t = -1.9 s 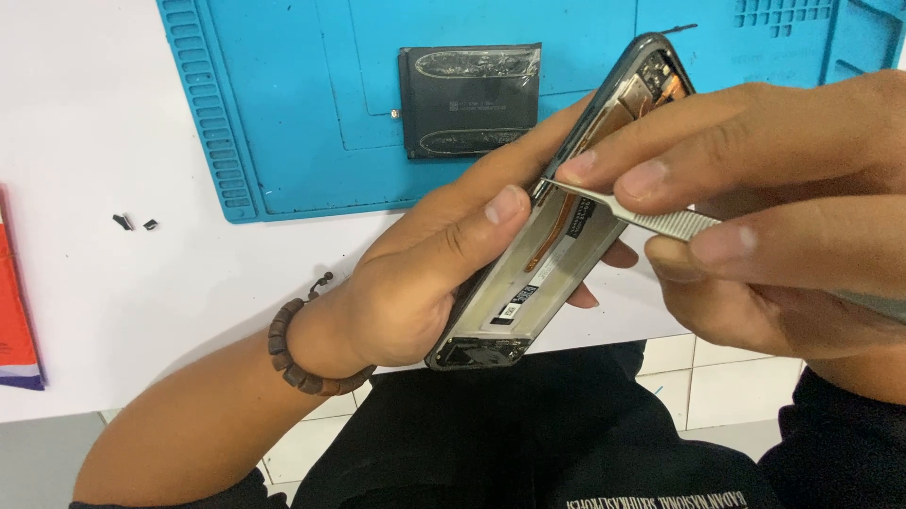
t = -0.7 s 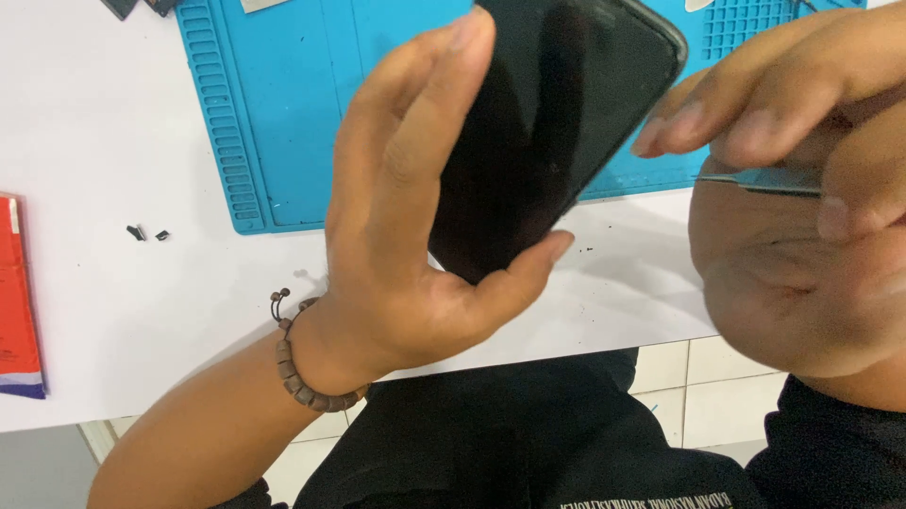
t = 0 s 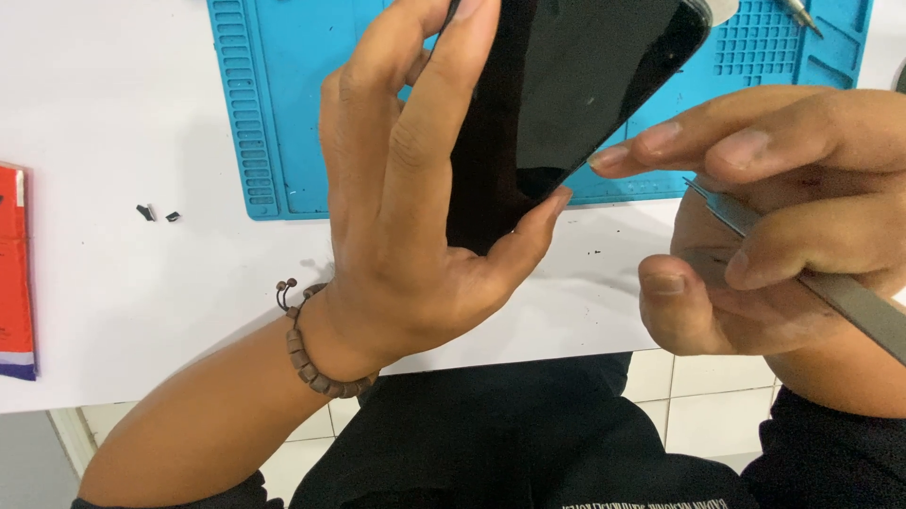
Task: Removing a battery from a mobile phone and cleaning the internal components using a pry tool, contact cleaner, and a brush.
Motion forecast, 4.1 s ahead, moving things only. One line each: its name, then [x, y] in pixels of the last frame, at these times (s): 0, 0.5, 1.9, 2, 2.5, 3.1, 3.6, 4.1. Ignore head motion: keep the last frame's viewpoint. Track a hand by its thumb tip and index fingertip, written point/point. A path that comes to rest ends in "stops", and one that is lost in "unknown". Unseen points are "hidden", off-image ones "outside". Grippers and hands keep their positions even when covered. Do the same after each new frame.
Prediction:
black smartphone with open back: [552, 92] [553, 104] [582, 120] [584, 120] [607, 173] outside [874, 415] [844, 381]
metal tweezers: [814, 271] [807, 258] hidden hidden [625, 51] [673, 81] stops
wooden tool drawer: hidden hidden hidden hidden hidden outside outside [885, 374]
left hand: [568, 174]/[478, 17] [555, 159]/[499, 35] [571, 245]/[511, 36] [572, 245]/[513, 39] [587, 287]/[558, 75] outside/[824, 422] [868, 496]/[868, 328] outside/[831, 253]
right hand: [661, 251]/[742, 275] [651, 239]/[735, 256] unknown

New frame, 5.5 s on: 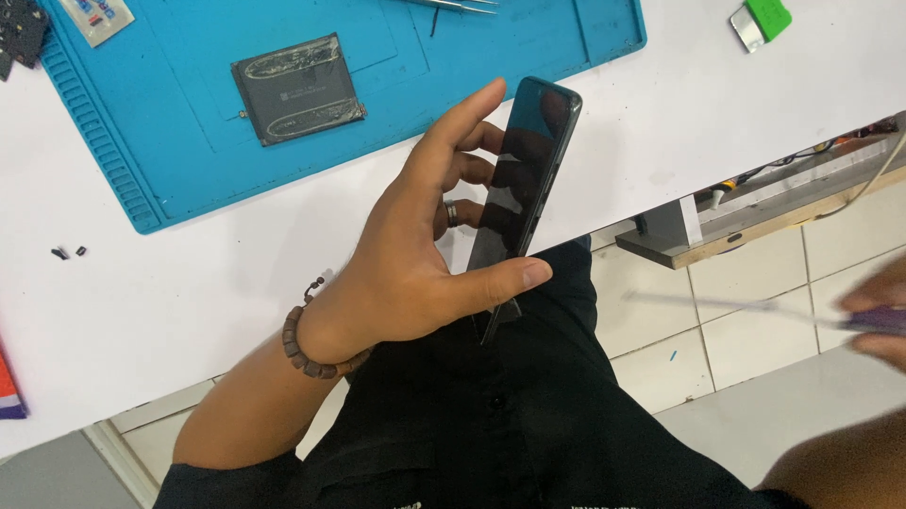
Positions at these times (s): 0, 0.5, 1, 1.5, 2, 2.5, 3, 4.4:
black smartphone with open back: [520, 205] [465, 206] [459, 219] [460, 213] [463, 213] [467, 218] [467, 217] [477, 224]
toothbrush with purple bristles: [828, 318] [595, 289] [603, 248] [548, 240] [545, 236] [583, 212] [535, 240] [562, 220]
left hand: [539, 269]/[498, 92] [495, 267]/[433, 97] [487, 265]/[424, 100] [486, 257]/[432, 111] [487, 255]/[434, 115] [489, 257]/[438, 125] [490, 257]/[444, 125] [497, 258]/[477, 149]
right hand: [843, 342]/[842, 307] [607, 278]/[585, 267] [590, 242]/[585, 224] [561, 225]/[538, 213] [555, 221]/[538, 212] [589, 196]/[574, 188] [560, 226]/[530, 215] [572, 210]/[559, 198]

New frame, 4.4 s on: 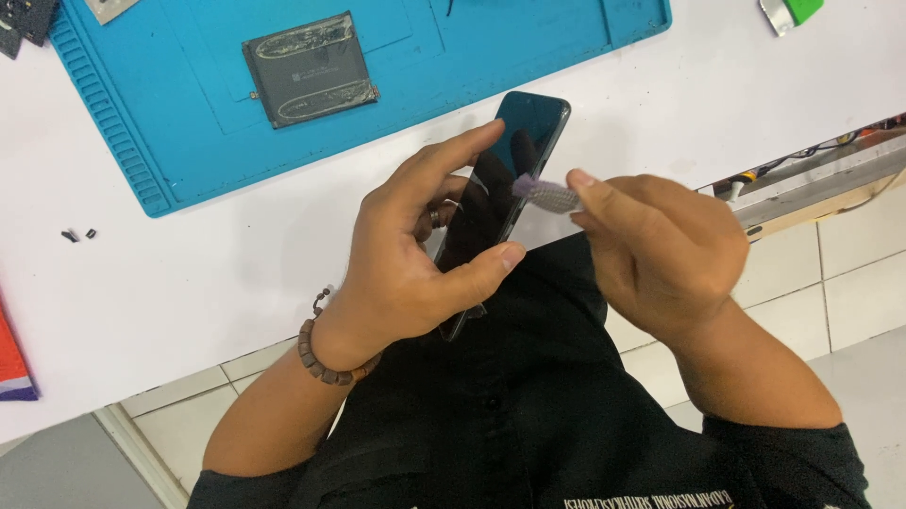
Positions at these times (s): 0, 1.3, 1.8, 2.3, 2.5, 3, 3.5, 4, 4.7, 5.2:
black smartphone with open back: [495, 209] [497, 214] [514, 222] [529, 224] [528, 223] [515, 217] [522, 216] [534, 221] [548, 233] [547, 226]
toothbrush with purple bristles: [583, 206] [590, 203] [692, 213] [687, 234] [671, 242] [617, 234] [636, 210] [698, 180] [706, 220] [710, 239]
left hand: [515, 245]/[497, 131] [519, 254]/[508, 144] [528, 274]/[524, 154] [551, 286]/[537, 158] [554, 285]/[536, 156] [548, 270]/[522, 146] [549, 267]/[532, 142] [562, 275]/[549, 147] [562, 302]/[566, 162] [568, 297]/[556, 159]
right hand: [594, 196]/[581, 183] [602, 189]/[590, 180] [682, 213]/[692, 181] [684, 223]/[682, 196] [672, 239]/[670, 206] [636, 215]/[615, 204] [648, 190]/[632, 177] [688, 185]/[696, 149] [692, 213]/[696, 190] [708, 220]/[704, 202]

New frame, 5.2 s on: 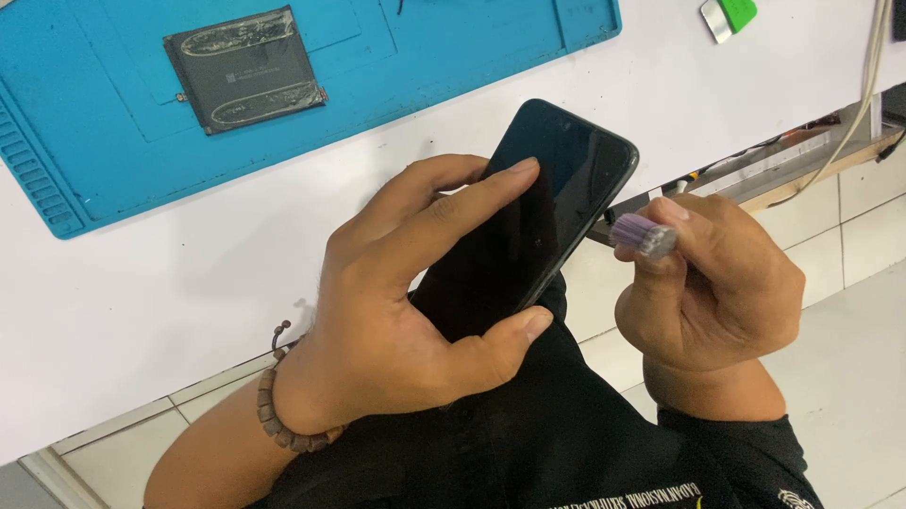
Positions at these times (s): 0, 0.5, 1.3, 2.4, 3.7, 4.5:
black smartphone with open back: [512, 240] [502, 229] [494, 218] [514, 249] [494, 219] [492, 227]
toothbrush with purple bristles: [668, 245] [613, 248] [583, 233] [677, 231] [583, 234] [592, 211]
left hand: [537, 313]/[519, 171] [537, 292]/[510, 158] [517, 277]/[499, 150] [532, 307]/[526, 169] [525, 267]/[505, 140] [521, 266]/[504, 147]
right hand: [665, 226]/[662, 208] [632, 228]/[611, 220] [591, 215]/[586, 203] [669, 228]/[671, 191] [585, 218]/[584, 200] [602, 200]/[591, 182]

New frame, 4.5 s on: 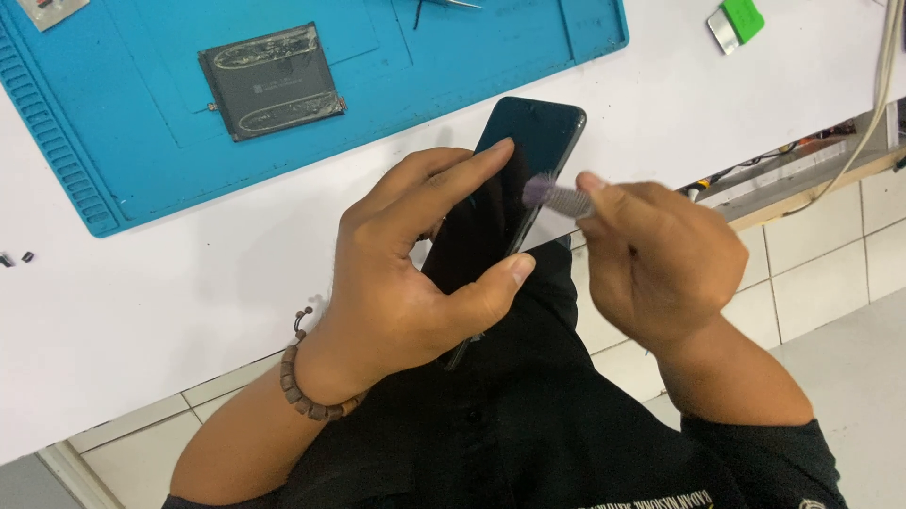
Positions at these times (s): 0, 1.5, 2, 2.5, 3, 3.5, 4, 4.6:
black smartphone with open back: [493, 223] [461, 247] [459, 248] [465, 240] [464, 215] [461, 214] [458, 212] [465, 210]
toothbrush with purple bristles: [592, 211] [578, 159] [573, 156] [644, 182] [577, 255] [564, 241] [557, 220] [559, 242]
left hand: [521, 261]/[504, 148] [449, 205]/[531, 249] [451, 217]/[525, 234] [455, 249]/[506, 177] [505, 279]/[456, 150] [496, 267]/[447, 150] [491, 259]/[444, 145] [496, 258]/[452, 141]
right hand: [602, 200]/[590, 182] [601, 127]/[587, 150] [586, 138]/[583, 147] [637, 173]/[653, 174] [588, 229]/[579, 240] [570, 216]/[567, 230] [566, 196]/[563, 211] [566, 219]/[561, 228]

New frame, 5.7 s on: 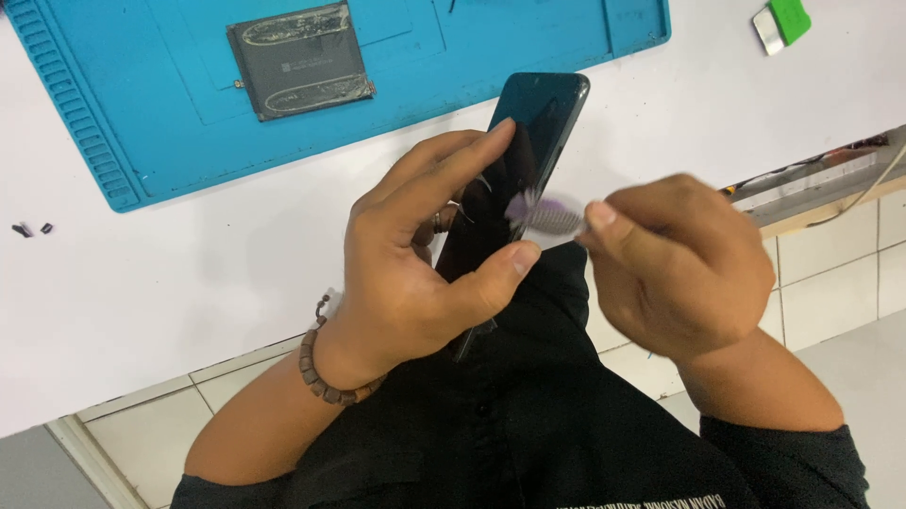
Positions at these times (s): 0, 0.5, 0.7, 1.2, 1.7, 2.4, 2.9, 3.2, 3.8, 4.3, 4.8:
black smartphone with open back: [503, 209] [509, 212] [511, 212] [502, 211] [507, 213] [506, 213] [512, 223] [515, 220] [518, 224] [504, 217] [507, 217]
toothbrush with purple bristles: [586, 226] [678, 248] [616, 264] [606, 223] [711, 201] [599, 246] [683, 185] [681, 218] [666, 182] [618, 210] [618, 206]
left hand: [530, 245]/[502, 132] [530, 272]/[501, 141] [542, 283]/[501, 143] [530, 264]/[492, 143] [534, 267]/[504, 139] [536, 269]/[501, 143] [538, 274]/[511, 147] [542, 272]/[514, 146] [541, 274]/[519, 150] [534, 263]/[504, 144] [533, 261]/[507, 141]
right hand: [598, 209]/[592, 217] [677, 240]/[695, 227] [628, 253]/[620, 248] [610, 203]/[615, 214] [690, 196]/[714, 190] [604, 223]/[605, 234] [677, 182]/[696, 181] [681, 209]/[692, 209] [665, 175]/[673, 184] [623, 190]/[621, 204] [622, 185]/[622, 201]

